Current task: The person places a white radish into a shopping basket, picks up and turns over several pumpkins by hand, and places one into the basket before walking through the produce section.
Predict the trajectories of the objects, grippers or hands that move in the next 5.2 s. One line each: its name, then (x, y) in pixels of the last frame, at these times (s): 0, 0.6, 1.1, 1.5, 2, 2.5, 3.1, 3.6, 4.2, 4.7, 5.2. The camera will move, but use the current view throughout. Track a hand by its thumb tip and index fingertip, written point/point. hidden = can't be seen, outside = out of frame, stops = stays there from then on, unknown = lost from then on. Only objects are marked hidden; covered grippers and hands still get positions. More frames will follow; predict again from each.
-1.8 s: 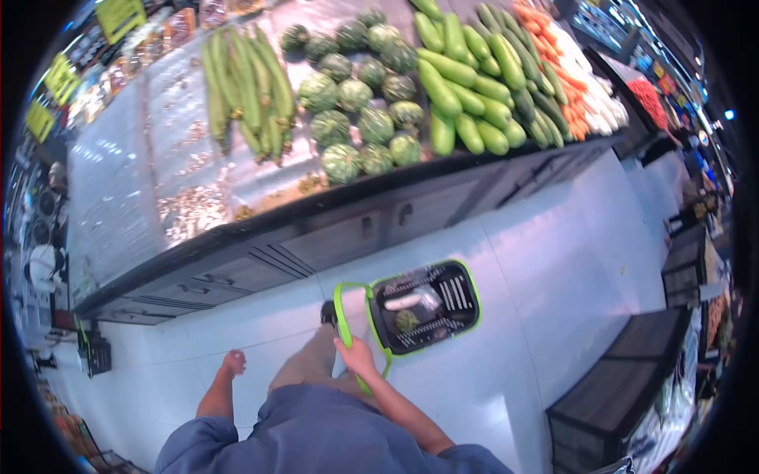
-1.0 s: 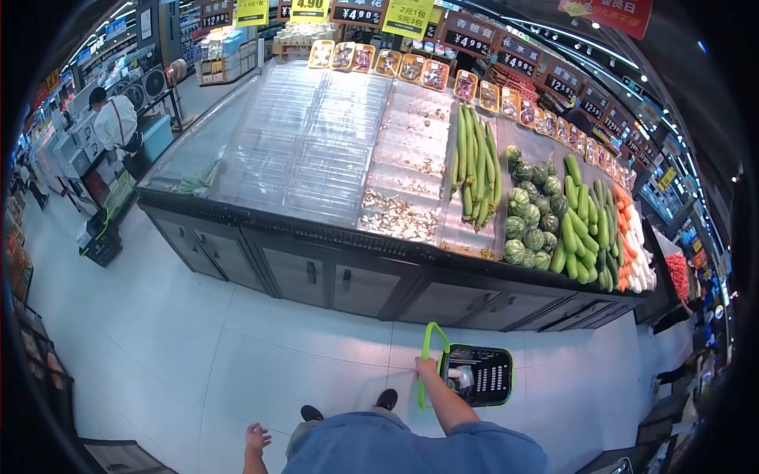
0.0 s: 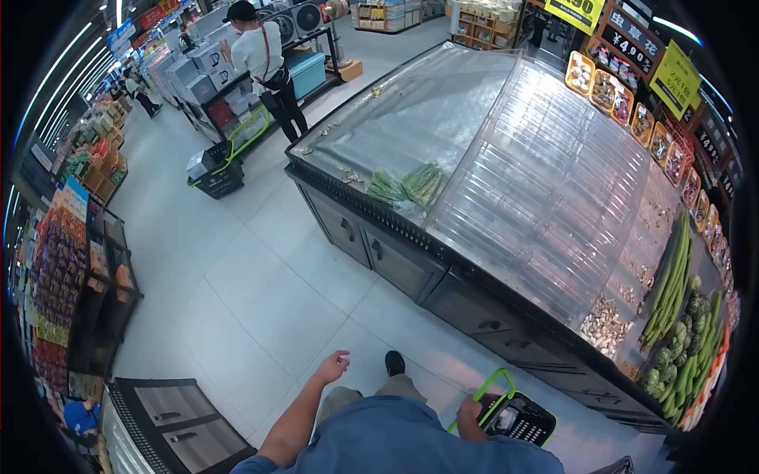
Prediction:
black shopping basket with green handles: (519, 422) (442, 388) (366, 340) (322, 290) (292, 257) (263, 223) (265, 209) (268, 171) (297, 114) (336, 95) (366, 75)
left hand: (347, 362)/(347, 355) (220, 344)/(222, 345) (217, 235)/(221, 236) (201, 216)/(203, 218) (200, 182)/(203, 185) (247, 128)/(251, 131) (271, 116)/(274, 119) (320, 93)/(323, 96) (349, 73)/(351, 76) (378, 57)/(380, 61) (372, 45)/(374, 47)
right hand: (470, 395)/(465, 403) (388, 352)/(386, 359) (314, 307)/(313, 313) (265, 271)/(266, 279) (233, 252)/(232, 260) (215, 218)/(212, 227) (209, 178)/(206, 186) (239, 140)/(233, 145) (308, 103)/(303, 102) (350, 89)/(347, 88) (373, 72)/(371, 72)

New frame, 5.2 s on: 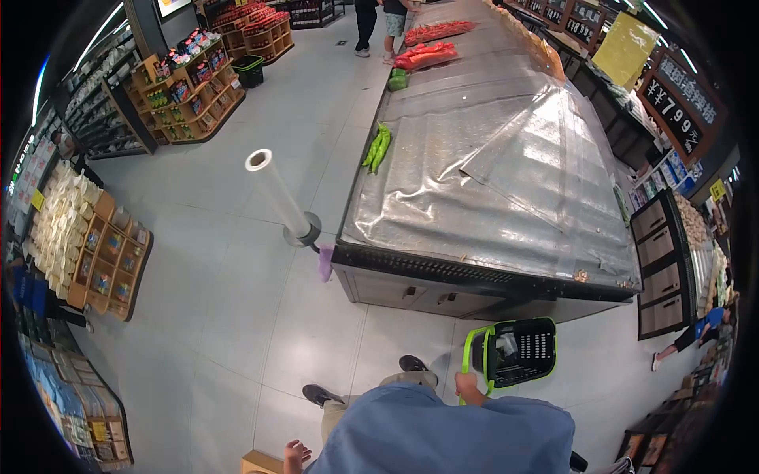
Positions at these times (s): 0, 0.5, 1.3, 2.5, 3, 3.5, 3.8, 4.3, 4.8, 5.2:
black shopping basket with green handles: (519, 352) (435, 356) (317, 311) (213, 210) (224, 166) (241, 129) (258, 113) (290, 92) (311, 80) (323, 66)
left hand: (300, 442)/(297, 438) (200, 373)/(202, 369) (160, 312)/(163, 312) (165, 199)/(168, 202) (175, 162)/(177, 167) (230, 99)/(231, 101) (264, 74)/(267, 75) (282, 62)/(283, 65) (321, 52)/(322, 55) (347, 49)/(349, 52)
right hand: (458, 376)/(457, 381) (373, 374)/(372, 379) (259, 326)/(263, 336) (203, 195)/(199, 201) (230, 146)/(224, 150) (261, 112)/(257, 116) (278, 98)/(276, 103) (308, 86)/(304, 88) (324, 75)/(321, 79) (327, 61)/(324, 67)

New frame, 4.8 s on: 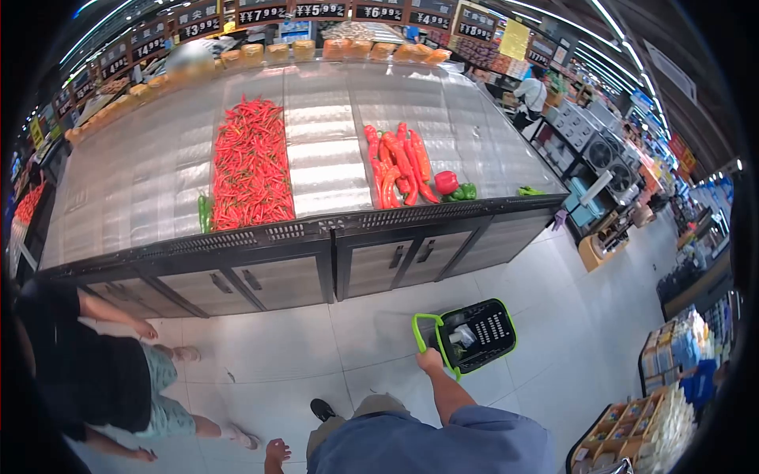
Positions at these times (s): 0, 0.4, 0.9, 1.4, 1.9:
black shopping basket with green handles: (476, 335) (449, 332) (455, 315) (467, 306) (443, 332)
left hand: (283, 441)/(283, 439) (261, 382)/(261, 379) (292, 361)/(290, 361) (342, 313)/(343, 312) (326, 322)/(325, 323)
right hand: (419, 353)/(425, 356) (403, 357)/(413, 359) (450, 330)/(459, 327) (471, 313)/(477, 312) (478, 319)/(481, 319)

